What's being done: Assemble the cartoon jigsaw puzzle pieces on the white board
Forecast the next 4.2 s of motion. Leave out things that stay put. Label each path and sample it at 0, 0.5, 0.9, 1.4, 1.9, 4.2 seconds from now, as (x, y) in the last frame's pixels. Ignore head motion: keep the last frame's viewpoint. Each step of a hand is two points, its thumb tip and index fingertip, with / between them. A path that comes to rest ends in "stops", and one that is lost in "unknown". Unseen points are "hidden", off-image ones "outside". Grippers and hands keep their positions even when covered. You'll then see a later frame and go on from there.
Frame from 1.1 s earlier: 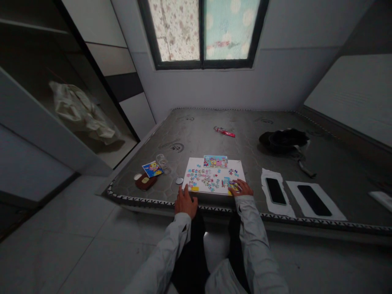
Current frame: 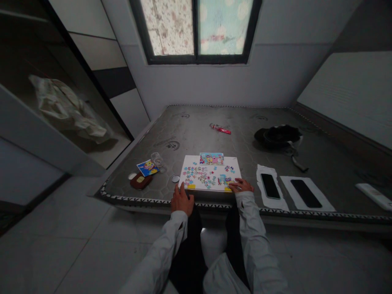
right hand: (230, 184)/(231, 184) (231, 184)/(231, 181) (233, 180)/(232, 178) (235, 182)/(235, 177) (234, 183)/(235, 174) unknown

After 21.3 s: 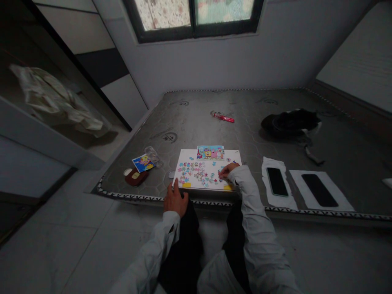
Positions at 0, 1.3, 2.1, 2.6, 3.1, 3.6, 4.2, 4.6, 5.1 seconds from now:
magenta and white puzzle piece: (213, 175) (220, 177) stops
pink puzzle piece: (215, 181) (215, 181) (215, 181) (215, 181) (215, 181) (216, 183) (215, 183) (222, 180) (224, 179)
left hand: (183, 192)/(176, 179) (184, 192)/(176, 179) (184, 192)/(176, 179) (183, 192)/(177, 179) (185, 192)/(177, 179) (186, 191)/(177, 179) (184, 192)/(177, 179) (183, 192)/(176, 181) (215, 192)/(218, 183)
right hand: (221, 178)/(220, 176) (220, 179)/(221, 174) (222, 171)/(223, 170) (222, 169)/(224, 170) (222, 172)/(222, 172) (215, 188)/(213, 181) (216, 187)/(214, 183) (222, 180)/(220, 178) (225, 179)/(223, 178)

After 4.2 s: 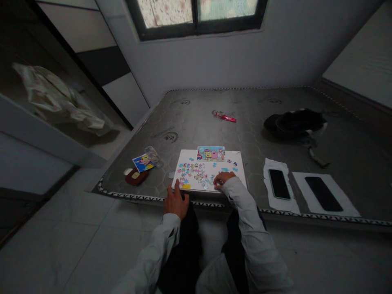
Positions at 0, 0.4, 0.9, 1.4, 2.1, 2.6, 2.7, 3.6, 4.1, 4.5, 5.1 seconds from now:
pink puzzle piece: (216, 185) (222, 182) (224, 181) (225, 180) (222, 181) (221, 182) (220, 183) (220, 185) (215, 185) (214, 186) hidden
left hand: (184, 193)/(177, 180) (183, 194)/(176, 181) (215, 194)/(218, 185) (219, 193)/(222, 183) (219, 193)/(221, 182) (217, 192)/(220, 183) (215, 191)/(219, 183) (221, 191)/(218, 188) (214, 190)/(212, 188) stops
right hand: (216, 189)/(214, 185) (222, 181)/(220, 179) (225, 181)/(224, 179) (226, 181)/(226, 179) (225, 180)/(223, 179) (224, 183)/(225, 182) (223, 184)/(225, 183) (222, 186)/(225, 184) (229, 172)/(230, 171) (231, 163)/(234, 161) (229, 163)/(231, 163)

